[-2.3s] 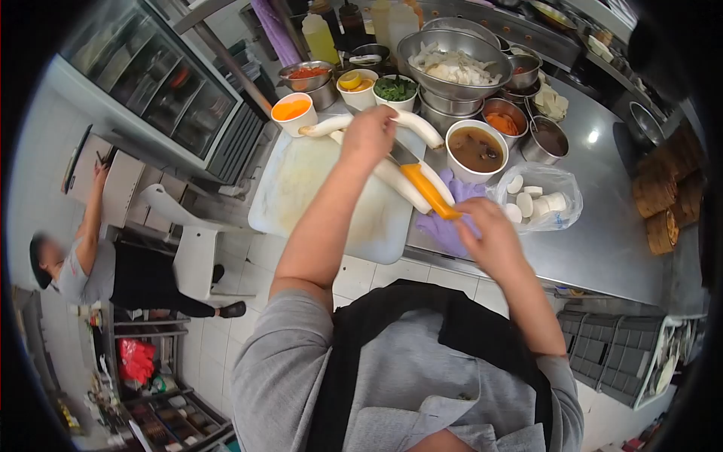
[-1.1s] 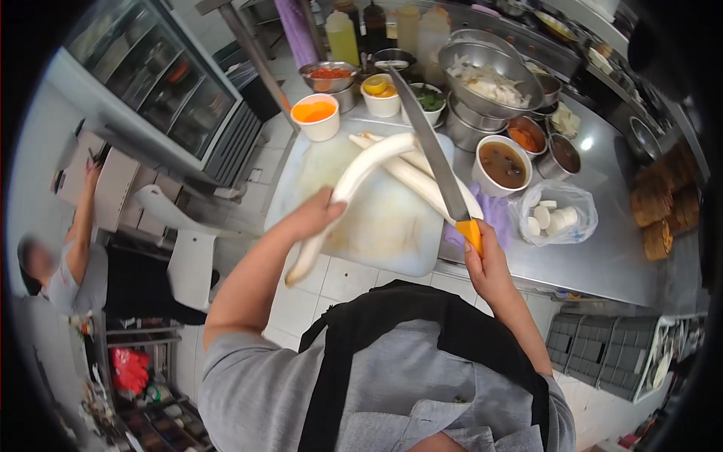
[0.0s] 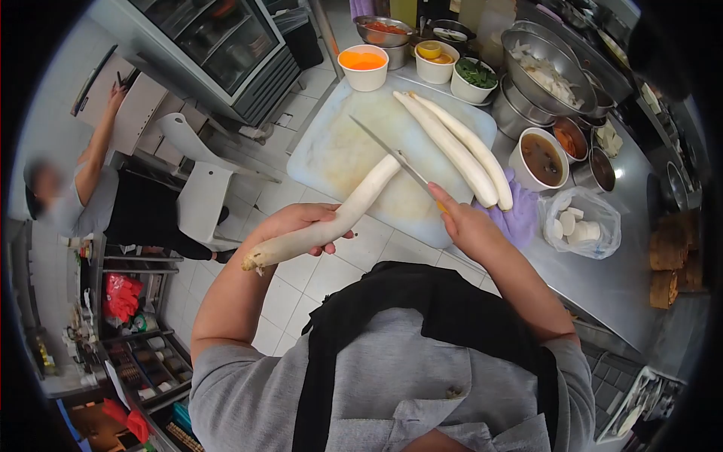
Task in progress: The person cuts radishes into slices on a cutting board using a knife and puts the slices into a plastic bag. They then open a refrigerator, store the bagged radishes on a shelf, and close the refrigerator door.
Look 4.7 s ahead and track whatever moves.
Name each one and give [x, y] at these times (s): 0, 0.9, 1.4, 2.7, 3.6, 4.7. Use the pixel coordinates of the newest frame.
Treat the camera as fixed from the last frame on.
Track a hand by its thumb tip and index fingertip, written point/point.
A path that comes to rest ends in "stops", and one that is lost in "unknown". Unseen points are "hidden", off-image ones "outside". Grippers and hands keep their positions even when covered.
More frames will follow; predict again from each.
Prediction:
knife with orange handle: [413, 174] [414, 182] [414, 182] [390, 174] [381, 190] [392, 182]
long curved white radish: [339, 223] [312, 227] [311, 225] [337, 237] [336, 239] [337, 225]
small radish end piece: [400, 155] [417, 154] hidden hidden hidden hidden
left hand: [335, 212]/[348, 212] [305, 236]/[311, 204] [308, 239]/[307, 200] [330, 228]/[351, 218] [329, 231]/[350, 218] [337, 214]/[359, 201]
right hand: [447, 216]/[435, 181] [420, 183]/[416, 164] [490, 70]/[489, 54] [432, 218]/[418, 183] [427, 226]/[410, 192] [432, 219]/[418, 184]

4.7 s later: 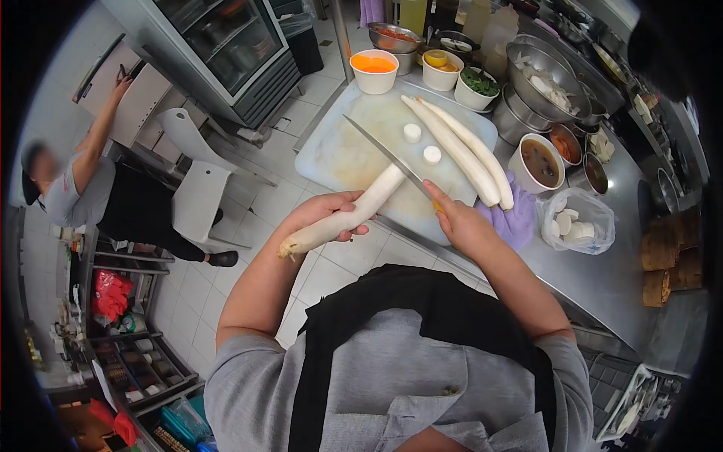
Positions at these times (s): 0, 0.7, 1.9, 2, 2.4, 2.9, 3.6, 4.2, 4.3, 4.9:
knife with orange handle: [409, 174] [408, 179] [406, 187] [408, 186] [397, 182] [394, 189] [414, 166] [400, 175] stops
long curved white radish: [350, 217] [352, 213] [348, 212] [347, 212] [346, 217] [344, 220] [352, 199] [348, 195] stops
left hand: [353, 205]/[371, 195] [355, 202]/[374, 189] [358, 198]/[374, 186] [358, 199]/[374, 188] [361, 200]/[369, 194] [360, 200]/[368, 193] [367, 180]/[359, 160] [363, 174]/[364, 145] stops
right hand: [441, 214]/[429, 180] [442, 219]/[431, 184] [438, 219]/[424, 185] [440, 217]/[428, 183] [435, 221]/[426, 187] [431, 228]/[417, 193] [437, 212]/[438, 176] [432, 230]/[422, 193] [432, 230]/[422, 194] [426, 222]/[418, 186]

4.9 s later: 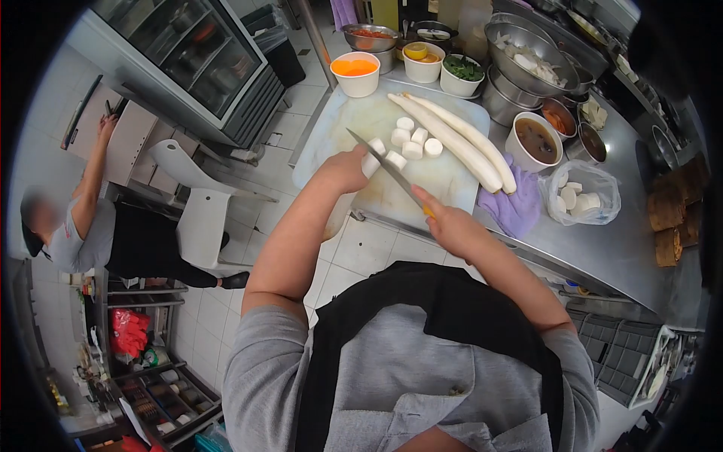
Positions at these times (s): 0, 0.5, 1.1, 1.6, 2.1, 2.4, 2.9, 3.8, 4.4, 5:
knife with orange handle: [401, 181] [398, 175] [396, 177] [410, 181] [396, 177] [396, 180] [386, 183] [391, 178] [389, 183] [386, 188]
long curved white radish: [348, 198] [348, 187] [360, 163] [363, 151] [358, 159] [357, 159] [344, 181] [347, 173] stops
left hand: [362, 179]/[361, 151] [366, 167]/[358, 144] [365, 166]/[358, 145] [369, 158]/[360, 135] [359, 165]/[353, 142] [359, 166]/[353, 142] [353, 173]/[344, 149] [354, 172]/[343, 146] [354, 173]/[346, 153] [347, 181]/[337, 158]
right hand: [432, 218]/[419, 183] [432, 225]/[419, 189] [431, 228]/[418, 191] [433, 223]/[427, 187] [432, 228]/[418, 192] [429, 222]/[414, 188] [426, 229]/[410, 193] [429, 228]/[416, 190] [429, 227]/[411, 192] [428, 232]/[410, 198]

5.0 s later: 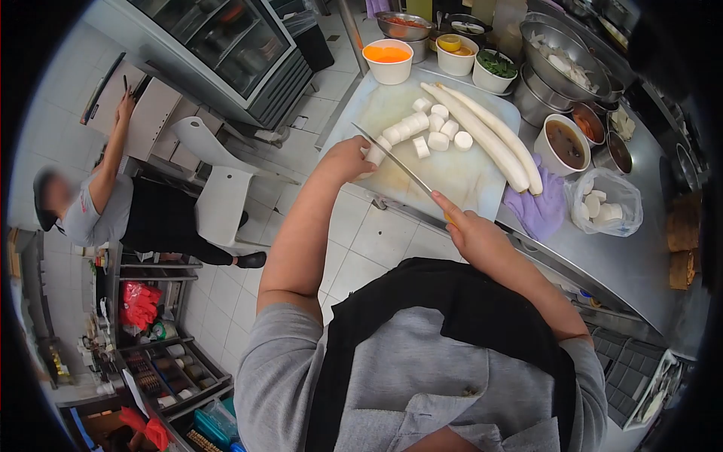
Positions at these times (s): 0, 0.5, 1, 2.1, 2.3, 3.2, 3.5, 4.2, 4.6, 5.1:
knife with orange handle: [415, 177] [420, 186] [404, 185] [429, 184] [440, 187] [507, 155] [514, 127] [529, 143] stops
long curved white radish: [372, 160] [373, 159] [366, 168] [330, 148] [342, 134] hidden hidden hidden hidden hidden
row of white radish slices: [404, 129] [404, 129] [404, 129] [404, 129] [404, 129] [404, 129] [404, 129] [412, 124] [389, 128] [404, 145]
left hand: [374, 167]/[366, 143] [375, 167]/[369, 144] [368, 178]/[359, 158] [329, 148]/[335, 138] [332, 133]/[348, 119] [379, 52]/[370, 42] [404, 153]/[374, 118] [414, 136]/[409, 113] [393, 118]/[386, 104] [397, 121]/[396, 114]
right hand: [453, 226]/[439, 189] [455, 223]/[439, 186] [449, 233]/[431, 198] [479, 224]/[462, 196] [483, 220]/[470, 198] [527, 196]/[531, 175] [535, 158]/[538, 143] [423, 151]/[424, 118] [437, 159]/[435, 133] [437, 158]/[434, 135]

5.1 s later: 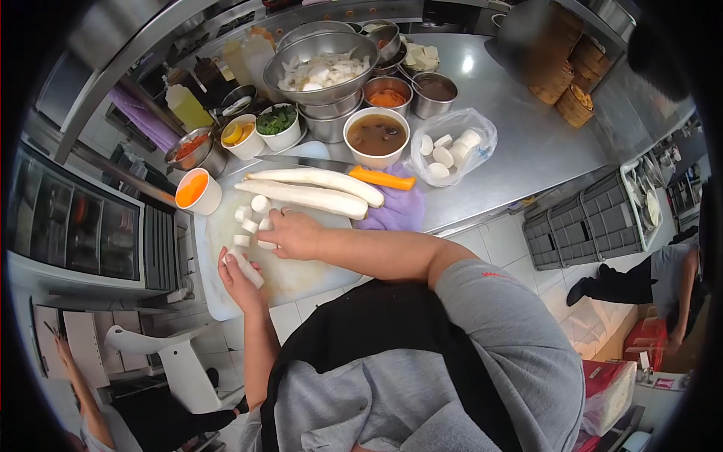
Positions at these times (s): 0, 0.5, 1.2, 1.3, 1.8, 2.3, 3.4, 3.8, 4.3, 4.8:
thick straight white radish: [305, 197] [305, 197] [305, 197] [305, 197] [305, 197] [305, 197] [305, 197] [305, 197] [306, 206] [256, 282]
row of white radish slices: [246, 268] [264, 262] [444, 141] [445, 139] hidden hidden hidden hidden hidden hidden
handful of white radish slices: [269, 235] [293, 217] [461, 126] [456, 126] hidden hidden hidden hidden hidden hidden
small cluster of white radish slices: [249, 219] [249, 219] [249, 219] [249, 219] [249, 219] [247, 217] [449, 135] [447, 133] hidden hidden
left hand: [230, 252]/[227, 243] [242, 245]/[253, 233] [439, 119]/[442, 121] [438, 117]/[437, 119] [423, 112]/[429, 117] [263, 222]/[233, 205] [453, 112]/[452, 115] [386, 147]/[396, 137] [286, 209]/[294, 188] [253, 290]/[247, 268]
right hand: [279, 251]/[264, 236] [283, 214]/[279, 192] [470, 111]/[468, 110] [468, 113]/[468, 108] [454, 122]/[454, 107] [435, 158]/[428, 139] [477, 139]/[480, 127] [487, 136]/[501, 116] [389, 185]/[375, 173] [385, 211]/[368, 181]

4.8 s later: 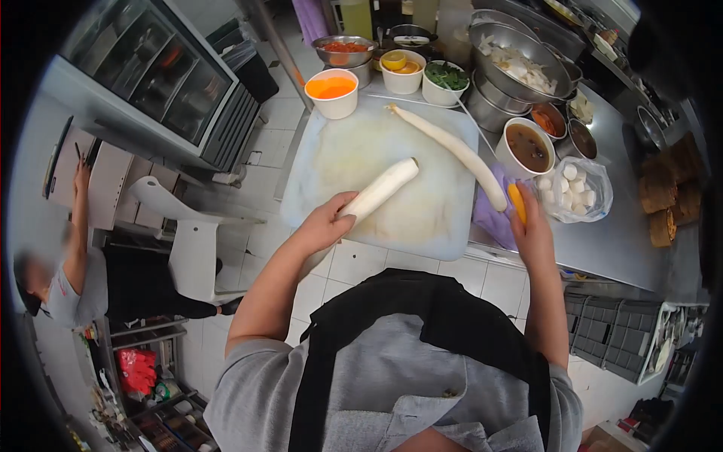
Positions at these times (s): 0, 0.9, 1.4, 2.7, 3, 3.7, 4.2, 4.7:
knife with orange handle: [502, 169] [445, 203] [438, 196] [430, 207] [430, 207] [430, 207] [430, 207] [452, 193]
thick straight white radish: [358, 209] [353, 223] [343, 212] [348, 238] [368, 240] [356, 238] [352, 256] [367, 257]
left hand: [355, 216]/[357, 191] [354, 217]/[359, 202] [348, 214]/[346, 189] [360, 247]/[328, 225] [387, 246]/[363, 210] [365, 253]/[337, 227] [351, 251]/[351, 242] [379, 248]/[375, 239]
right hand: [515, 218]/[518, 184] [484, 249]/[474, 218] [468, 231]/[454, 197] [475, 123]/[472, 109] [376, 226]/[379, 217] [534, 36]/[536, 28] [447, 183]/[444, 167] [468, 210]/[473, 205]

